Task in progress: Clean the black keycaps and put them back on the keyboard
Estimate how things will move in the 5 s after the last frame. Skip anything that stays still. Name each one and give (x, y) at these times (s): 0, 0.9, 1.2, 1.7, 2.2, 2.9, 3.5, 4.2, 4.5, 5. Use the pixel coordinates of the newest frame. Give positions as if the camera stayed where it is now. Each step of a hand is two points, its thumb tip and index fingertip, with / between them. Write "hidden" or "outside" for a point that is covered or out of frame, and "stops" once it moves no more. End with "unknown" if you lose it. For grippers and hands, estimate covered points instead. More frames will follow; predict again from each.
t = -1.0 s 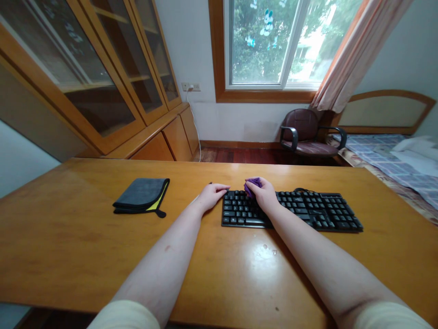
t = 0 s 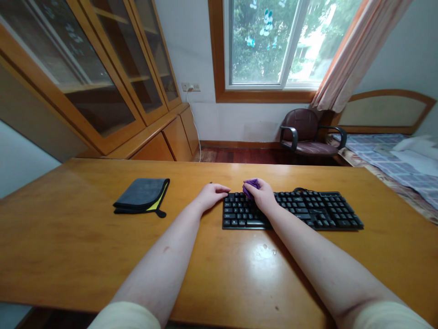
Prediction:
black keyboard: (291, 210) (291, 209) (286, 208) (280, 207) (280, 207) (275, 205) (275, 212) (260, 217) (255, 218) (253, 214)
small purple cloth: (250, 187) (248, 187) (264, 178) (356, 212) (389, 223) stops
gray and yellow cleaning cloth: (142, 196) (142, 196) (142, 196) (143, 194) (208, 203) (313, 217) (236, 217) (267, 210) (301, 203) (359, 207)
left hand: (228, 195)/(231, 191) (227, 194)/(231, 193) (224, 189)/(228, 189) (163, 179)/(156, 179) unknown
right hand: (244, 184)/(244, 183) (242, 186)/(242, 184) (262, 172)/(260, 169) (347, 205)/(347, 208) (312, 208)/(308, 202) (317, 213)/(324, 209) (245, 232)/(228, 221) (279, 225)/(261, 209) (313, 222)/(299, 205) (349, 227)/(346, 206)

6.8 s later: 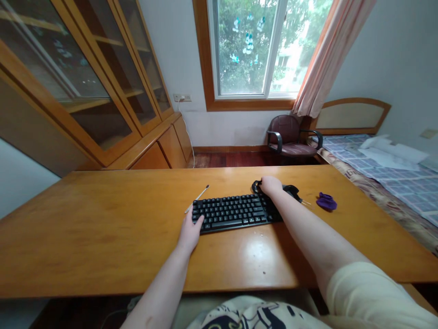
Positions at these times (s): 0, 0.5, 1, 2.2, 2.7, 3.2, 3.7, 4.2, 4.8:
black keyboard: (244, 211) (249, 204) (251, 200) stops
gray and yellow cleaning cloth: (277, 203) (279, 195) (259, 207) (236, 240) (240, 241) (234, 244) (236, 249) (240, 258) (238, 254)
left hand: (201, 216)/(194, 205) (220, 213)/(212, 199) (234, 204)/(239, 202) (215, 224)/(215, 219) (229, 267)/(237, 247) (197, 235)/(198, 232) (204, 233)/(201, 227) (213, 239)/(212, 234) (209, 232)/(209, 223)
right hand: (262, 184)/(263, 184) (268, 170)/(272, 171) (276, 189)/(265, 190) (252, 244)/(257, 210) (260, 252)/(260, 248) (263, 243)/(264, 241) (264, 233)/(263, 233) (267, 234)/(267, 235) (267, 226)/(268, 221)

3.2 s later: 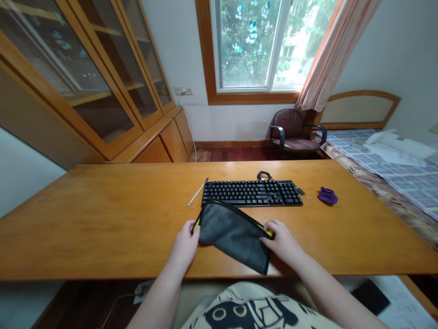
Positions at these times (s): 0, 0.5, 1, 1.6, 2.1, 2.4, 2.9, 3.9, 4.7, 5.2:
gray and yellow cleaning cloth: (235, 235) (236, 240) (240, 248) (238, 244) (238, 244) (233, 243) (233, 242) (265, 235) (261, 233) (261, 237)
left hand: (199, 226)/(199, 223) (205, 225)/(202, 219) (214, 230)/(213, 226) (210, 224)/(210, 215) (226, 251)/(225, 226) (208, 240)/(201, 222) (209, 230)/(206, 223) (265, 265)/(269, 249) (261, 255)/(263, 244) (250, 237)/(251, 218)
right hand: (263, 235)/(263, 232) (264, 225)/(263, 225) (266, 226)/(267, 227) (266, 219)/(268, 214) (247, 246)/(247, 222) (252, 242)/(252, 218) (252, 239)/(253, 216) (276, 225)/(277, 230) (269, 231)/(268, 216) (267, 238)/(271, 221)

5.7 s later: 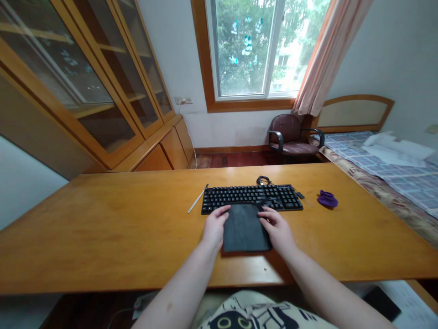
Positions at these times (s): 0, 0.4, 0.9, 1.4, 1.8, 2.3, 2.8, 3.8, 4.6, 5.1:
small purple cloth: (327, 199) (327, 199) (306, 194) (289, 190) (243, 217) (246, 221) (246, 239) (261, 236) (257, 242) (243, 232)
gray and yellow cleaning cloth: (245, 228) (223, 198) stops
left hand: (229, 213)/(228, 206) (220, 195)/(218, 185) (233, 212)/(233, 196) (239, 214)/(241, 208) (239, 218)/(236, 215) (236, 217)/(233, 216) (242, 230)/(241, 228) (231, 240)/(235, 231) (230, 229)/(244, 227) (235, 229)/(232, 221)
right hand: (260, 218)/(258, 215) (233, 200)/(232, 195) (309, 193)/(317, 192) (295, 193)/(292, 190) (251, 210)/(248, 212) (252, 215)/(246, 213) (245, 223)/(246, 228) (260, 234)/(256, 238) (263, 223)/(255, 223) (256, 225)/(251, 228)

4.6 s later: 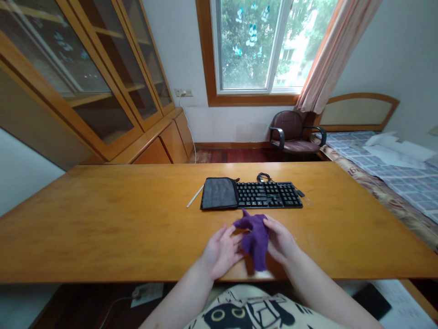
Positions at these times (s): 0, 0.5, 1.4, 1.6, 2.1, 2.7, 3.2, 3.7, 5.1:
small purple cloth: (255, 239) (242, 228) (239, 235) (240, 233) (241, 237) (241, 235) (240, 246) (240, 245) (215, 191)
left hand: (229, 225)/(242, 223) (234, 225)/(231, 217) (229, 243)/(232, 240) (229, 243)/(232, 239) (227, 245)/(231, 243) (227, 243)/(232, 239) (231, 231)/(232, 225) (226, 245)/(232, 244) (210, 190)/(210, 183)
right hand: (262, 220)/(254, 220) (255, 221)/(250, 225) (252, 236)/(255, 236) (253, 237)/(252, 235) (254, 252)/(248, 246) (254, 249)/(247, 244) (244, 230)/(245, 226) (253, 239)/(251, 241) (301, 201)/(305, 200)

